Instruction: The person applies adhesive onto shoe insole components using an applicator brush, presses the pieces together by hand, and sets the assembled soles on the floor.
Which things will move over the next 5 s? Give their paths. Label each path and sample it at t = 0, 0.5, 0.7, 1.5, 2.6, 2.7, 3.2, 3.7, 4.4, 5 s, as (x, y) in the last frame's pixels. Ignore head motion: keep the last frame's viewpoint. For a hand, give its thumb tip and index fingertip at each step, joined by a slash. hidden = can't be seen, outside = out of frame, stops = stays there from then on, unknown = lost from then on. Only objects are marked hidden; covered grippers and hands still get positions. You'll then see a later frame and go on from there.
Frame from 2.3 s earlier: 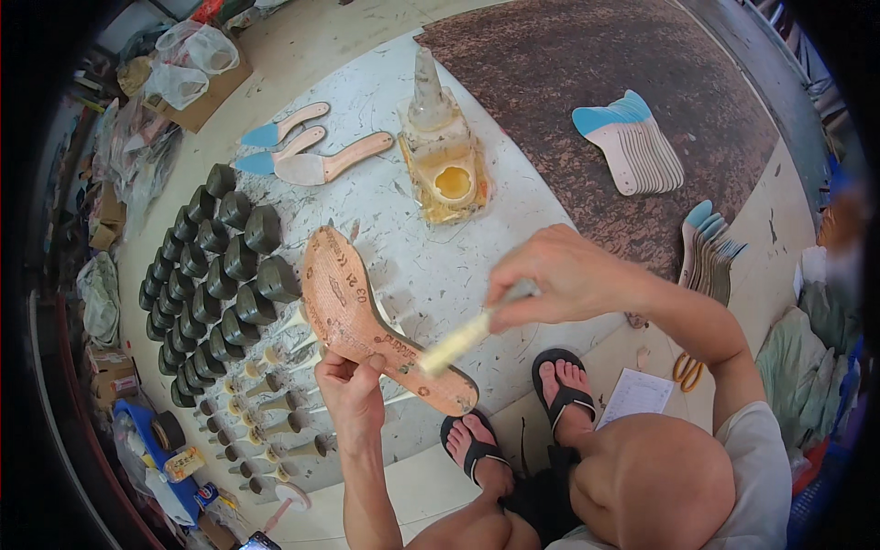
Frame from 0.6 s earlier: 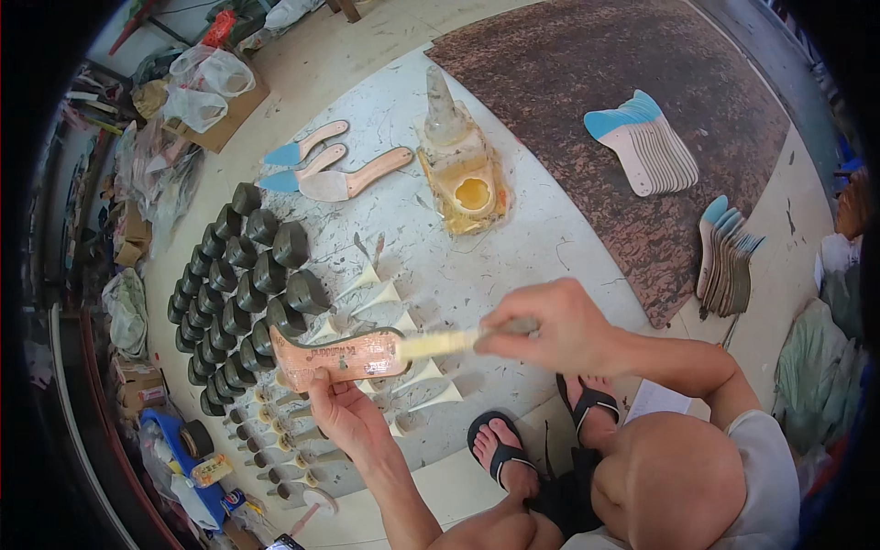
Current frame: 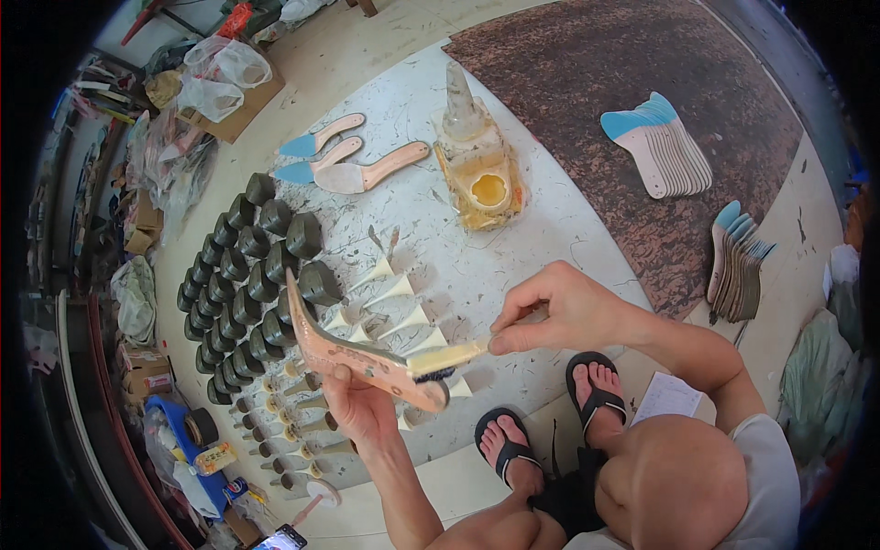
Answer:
tan insole with grey toe pad: (355, 360) (390, 336) (402, 346) (452, 325) (369, 329) (373, 295) (370, 247) (377, 223) stops
cream glue brush: (467, 351) (442, 288) (438, 247) (452, 194) (494, 173) (502, 156) (501, 179) (428, 188) (382, 172) (398, 194)
left hand: (338, 370)/(331, 347) (407, 373)/(400, 357) (427, 392)/(419, 376) (447, 407)/(438, 386) (376, 345)/(373, 329) (363, 302)/(362, 288) (347, 233)/(348, 238) (392, 273)/(388, 268) (455, 346)/(456, 332) (447, 358)/(450, 343)
right hand: (502, 350)/(500, 340) (475, 292)/(481, 275) (477, 249)/(480, 229) (483, 195)/(496, 189) (533, 181)/(531, 200) (531, 179)/(530, 193) (512, 207)/(511, 198) (438, 195)/(446, 197) (386, 175)/(398, 171) (410, 192)/(424, 189)

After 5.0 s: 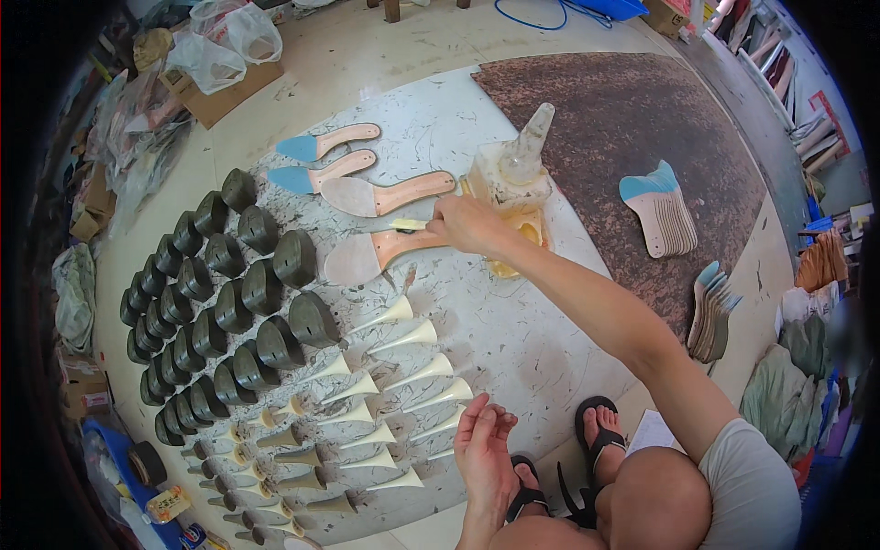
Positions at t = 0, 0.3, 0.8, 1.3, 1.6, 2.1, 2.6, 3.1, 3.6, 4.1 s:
cream glue brush: (419, 225) (423, 193) (400, 193) (384, 186) (385, 188) (435, 158) (433, 176) (516, 237) (658, 335) (766, 433)
plastic glue container: (512, 199) (512, 199) (512, 199) (512, 199) (512, 199) (512, 199) (512, 199) (512, 199) (508, 212) (567, 189)
left hand: (487, 412)/(485, 397) (486, 412)/(484, 398) (484, 415)/(482, 400) (475, 420)/(471, 404) (481, 416)/(478, 401) (482, 417)/(479, 402) (485, 420)/(481, 402) (475, 426)/(469, 410) (507, 418)/(496, 395) (516, 428)/(508, 399)
right hand: (436, 226)/(448, 225) (434, 199)/(446, 202) (417, 189)/(429, 186) (403, 184)/(415, 180) (400, 184)/(411, 184) (455, 170)/(455, 174) (457, 176)/(458, 177) (548, 235)/(558, 243) (488, 192)/(530, 151) (564, 159)/(573, 133)

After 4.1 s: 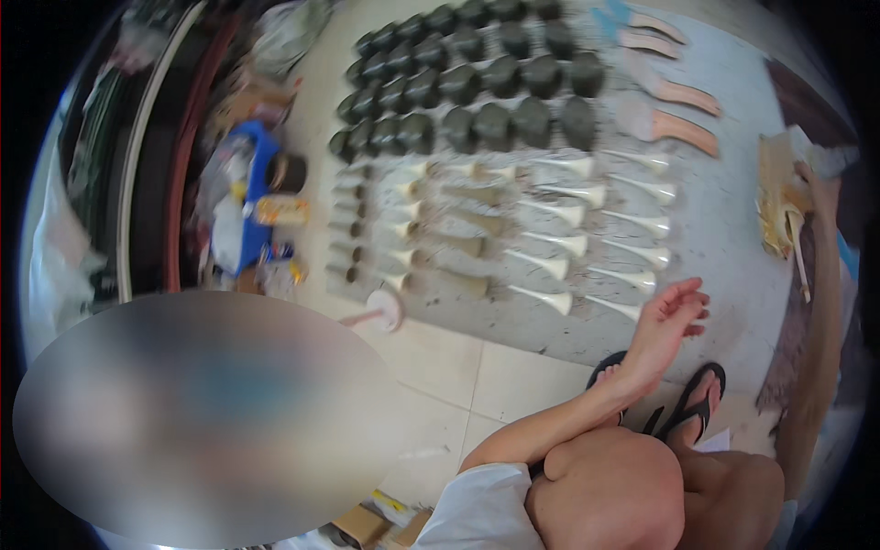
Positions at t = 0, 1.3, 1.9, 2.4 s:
plastic glue container: (789, 186) (724, 540) (729, 531) (729, 531)
left hand: (690, 304)/(691, 283) (765, 229)/(750, 231) (763, 241)/(755, 241) (762, 243)/(757, 239)
right hand: (796, 162)/(809, 152) (727, 502)/(742, 490) (744, 464)/(743, 470) (742, 430)/(737, 430)

